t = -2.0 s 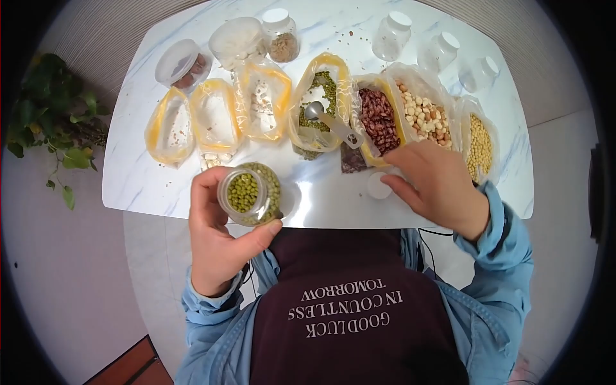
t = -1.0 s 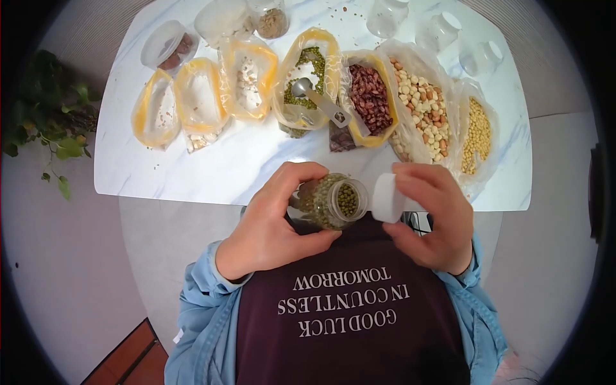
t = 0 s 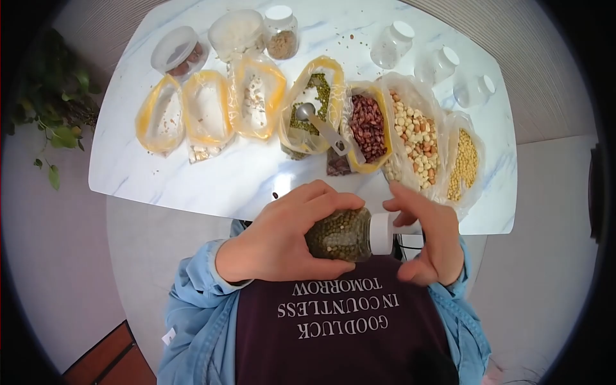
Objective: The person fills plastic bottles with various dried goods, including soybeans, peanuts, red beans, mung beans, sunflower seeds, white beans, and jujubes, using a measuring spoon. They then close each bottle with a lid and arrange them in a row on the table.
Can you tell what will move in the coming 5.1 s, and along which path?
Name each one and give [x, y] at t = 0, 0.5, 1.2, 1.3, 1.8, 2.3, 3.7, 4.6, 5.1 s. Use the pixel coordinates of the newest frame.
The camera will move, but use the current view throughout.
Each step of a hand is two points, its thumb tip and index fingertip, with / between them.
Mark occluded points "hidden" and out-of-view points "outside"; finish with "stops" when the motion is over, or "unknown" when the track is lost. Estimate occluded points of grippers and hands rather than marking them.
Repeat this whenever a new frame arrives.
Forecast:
plastic bottle of green mung beans: [339, 236] [346, 234] [290, 26] outside [336, 30] [332, 36] stops
white bottle lid: [381, 234] [383, 231] outside outside [341, 7] [336, 16] stops
clear plastic bottle: [391, 47] [391, 47] [391, 47] [391, 47] [391, 47] [391, 47] [457, 190] [328, 239] [316, 260]
white bottle lid: [402, 30] [402, 30] [402, 30] [402, 30] [402, 30] [402, 30] [509, 198] [378, 238] [381, 267]
left hand: [342, 264]/[357, 204] [345, 260]/[362, 201] [290, 58]/outside [340, 9]/outside [339, 31]/[326, 6] [343, 40]/outside [308, 232]/[305, 185] [341, 257]/[362, 201] [342, 285]/[373, 232]
right hand: [373, 265]/[389, 206] [377, 266]/[383, 209] [446, 248]/[457, 213] [460, 243]/[470, 212] [494, 232]/[500, 209] [506, 202]/[517, 175] [484, 212]/[512, 168] [362, 256]/[379, 219] [365, 282]/[384, 251]

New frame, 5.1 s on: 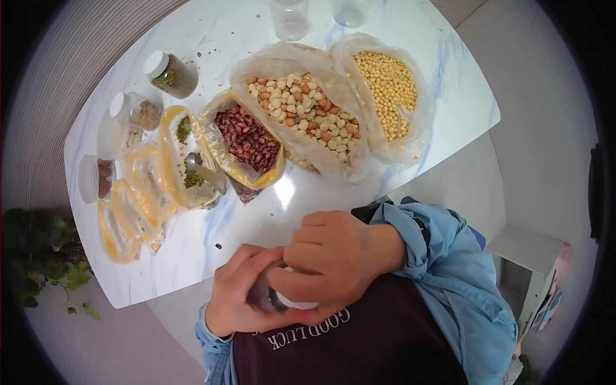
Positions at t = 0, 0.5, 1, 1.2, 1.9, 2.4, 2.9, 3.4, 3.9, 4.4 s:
clear plastic bottle: [267, 291] [266, 274] [272, 271] [277, 267] [266, 263] [268, 261] [258, 264] [262, 259] [264, 244] [276, 220]
white bottle lid: [296, 294] [289, 271] [298, 267] [295, 230] [295, 205] [295, 194] stops
metal measuring spoon: [206, 172] [206, 172] [206, 172] [206, 172] [206, 172] [206, 172] [201, 172] [201, 169] [241, 100] [262, 136]
left hand: [298, 306]/[286, 252] [292, 291]/[272, 234] [287, 289]/[267, 232] [287, 285]/[263, 231] [270, 283]/[241, 234] [268, 284]/[239, 238] [263, 287]/[233, 243] [263, 286]/[235, 240] [270, 270]/[234, 220] [287, 254]/[246, 191]
right hand: [294, 310]/[287, 279] [291, 288]/[266, 244] [294, 281]/[274, 247] [287, 252]/[268, 211] [315, 212]/[277, 198] [332, 199]/[286, 182] [242, 182]/[205, 181] [219, 183]/[199, 185] [263, 99]/[255, 89] [285, 140]/[266, 135]

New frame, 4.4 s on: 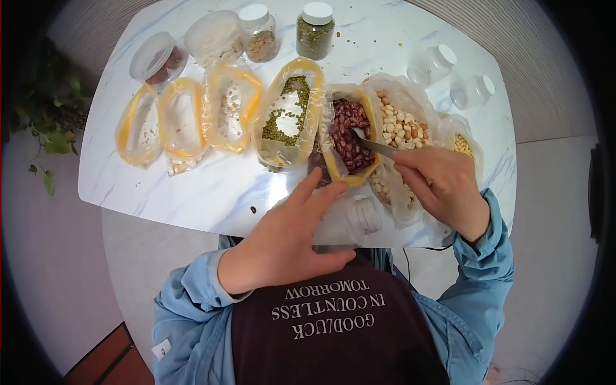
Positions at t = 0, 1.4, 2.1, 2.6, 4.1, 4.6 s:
clear plastic bottle: [345, 222] [336, 202] [333, 201] [332, 200] hidden hidden
metal measuring spoon: [377, 147] [397, 135] [398, 135] [400, 135] [397, 139] [398, 140]
left hand: [347, 257]/[341, 183] [344, 236]/[331, 170] stops
right hand: [405, 168]/[398, 154] [435, 141]/[422, 131] [440, 138]/[426, 129] [441, 137]/[429, 129] [436, 141]/[426, 134] [438, 148]/[428, 136]

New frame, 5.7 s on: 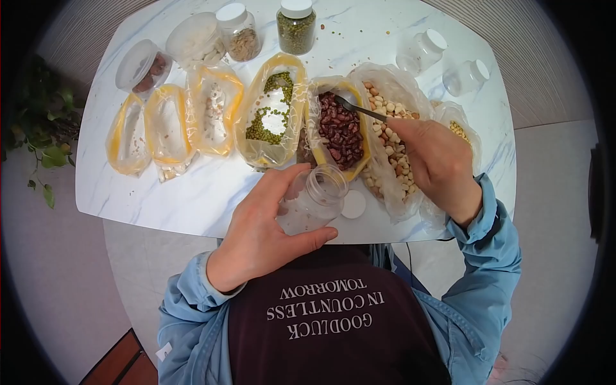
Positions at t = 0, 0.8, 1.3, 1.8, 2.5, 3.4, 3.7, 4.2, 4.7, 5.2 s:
clear plastic bottle: [314, 198] [314, 199] [310, 197] [311, 191] [336, 129] [324, 127] [291, 144] [289, 142] [311, 128] [317, 128]
metal measuring spoon: [367, 112] [383, 112] [369, 136] [384, 125] [417, 101] [425, 101] [376, 104] [378, 111] [406, 93] [404, 97]
left hand: [328, 232]/[308, 166] [329, 235]/[308, 166] [326, 232]/[304, 166] [326, 227]/[298, 155] [329, 182]/[309, 92] [335, 173]/[312, 92] [299, 184]/[289, 104] [295, 187]/[289, 103] [316, 175]/[306, 94] [327, 172]/[307, 97]
right hand: [413, 140]/[393, 121] [424, 122]/[412, 108] [403, 142]/[389, 130] [424, 122]/[409, 114] [474, 103]/[453, 88] [474, 136]/[472, 115] [408, 132]/[400, 112] [405, 107]/[393, 101] [449, 95]/[433, 85] [465, 101]/[448, 85]

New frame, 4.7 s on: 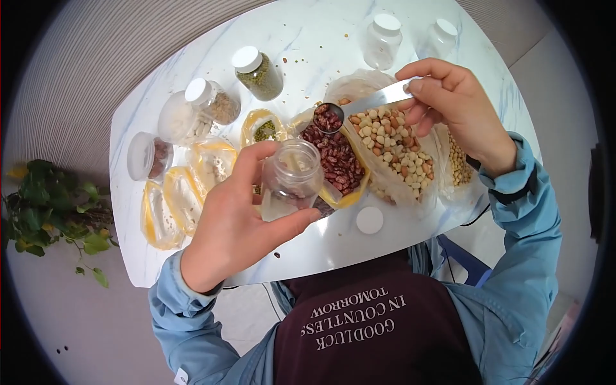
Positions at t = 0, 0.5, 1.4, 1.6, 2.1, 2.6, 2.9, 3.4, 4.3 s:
clear plastic bottle: [292, 179] [296, 176] [296, 182] [286, 195] [257, 237] [253, 238] [255, 238] [256, 226] [286, 197]
metal measuring spoon: [371, 101] [358, 118] [368, 113] [370, 95] [325, 108] [314, 109] [317, 106] [331, 95] [347, 151]
left hand: [311, 217]/[277, 150] [317, 213]/[280, 150] [312, 222]/[277, 153] [306, 239]/[265, 166] [281, 273]/[239, 204] [278, 274]/[235, 209] [278, 274]/[236, 209] [280, 262]/[236, 196] [306, 244]/[258, 166]
right hand: [412, 82]/[395, 79] [418, 90]/[396, 81] [430, 88]/[406, 78] [428, 75]/[407, 67] [367, 83]/[354, 81] [355, 86]/[343, 86] [354, 83]/[344, 82] [384, 72]/[366, 68] [435, 133]/[416, 117]

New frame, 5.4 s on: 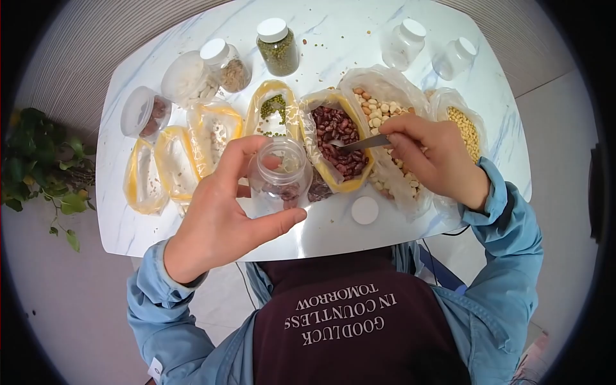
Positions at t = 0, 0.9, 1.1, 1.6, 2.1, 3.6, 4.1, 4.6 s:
clear plastic bottle: [281, 174] [325, 174] [325, 170] [320, 174] [311, 191] [325, 175] [319, 189] [319, 190]
metal measuring spoon: [362, 144] [400, 101] [395, 112] [381, 125] [348, 126] [369, 164] [361, 127] [361, 133]
left hand: [296, 217]/[266, 145] [336, 219]/[307, 148] [341, 216]/[307, 147] [334, 219]/[304, 149] [327, 232]/[299, 163] [340, 219]/[308, 155] [336, 232]/[305, 164] [331, 235]/[305, 163]
right hand: [396, 137]/[385, 130] [449, 87]/[431, 82] [452, 96]/[433, 85] [453, 151]/[444, 133] [393, 142]/[376, 126] [441, 194]/[429, 168] [408, 152]/[391, 134] [408, 159]/[391, 139]

